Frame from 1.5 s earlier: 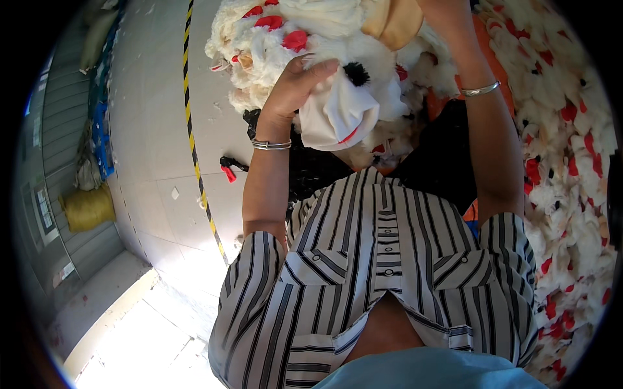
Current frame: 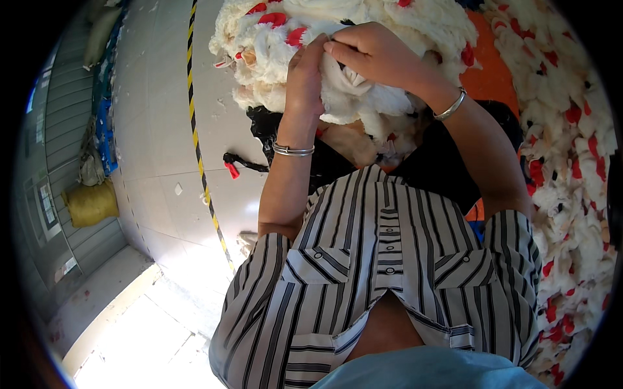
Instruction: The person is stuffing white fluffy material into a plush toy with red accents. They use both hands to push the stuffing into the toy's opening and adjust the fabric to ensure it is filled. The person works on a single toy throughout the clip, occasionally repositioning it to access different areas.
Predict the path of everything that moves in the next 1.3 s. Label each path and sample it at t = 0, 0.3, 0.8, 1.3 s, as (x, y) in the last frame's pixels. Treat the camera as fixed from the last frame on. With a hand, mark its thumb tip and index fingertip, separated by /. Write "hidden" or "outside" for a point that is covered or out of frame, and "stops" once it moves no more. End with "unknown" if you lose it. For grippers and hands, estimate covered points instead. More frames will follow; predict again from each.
white plush toy skin with black and red patches: (346, 78) (326, 63) (316, 67) (306, 65)
left hand: (313, 37)/(332, 37) (277, 39)/(301, 26) (263, 42)/(293, 26) (239, 46)/(272, 23)
right hand: (329, 48)/(348, 53) (357, 28)/(357, 34) (339, 75)/(334, 61) (343, 79)/(324, 64)

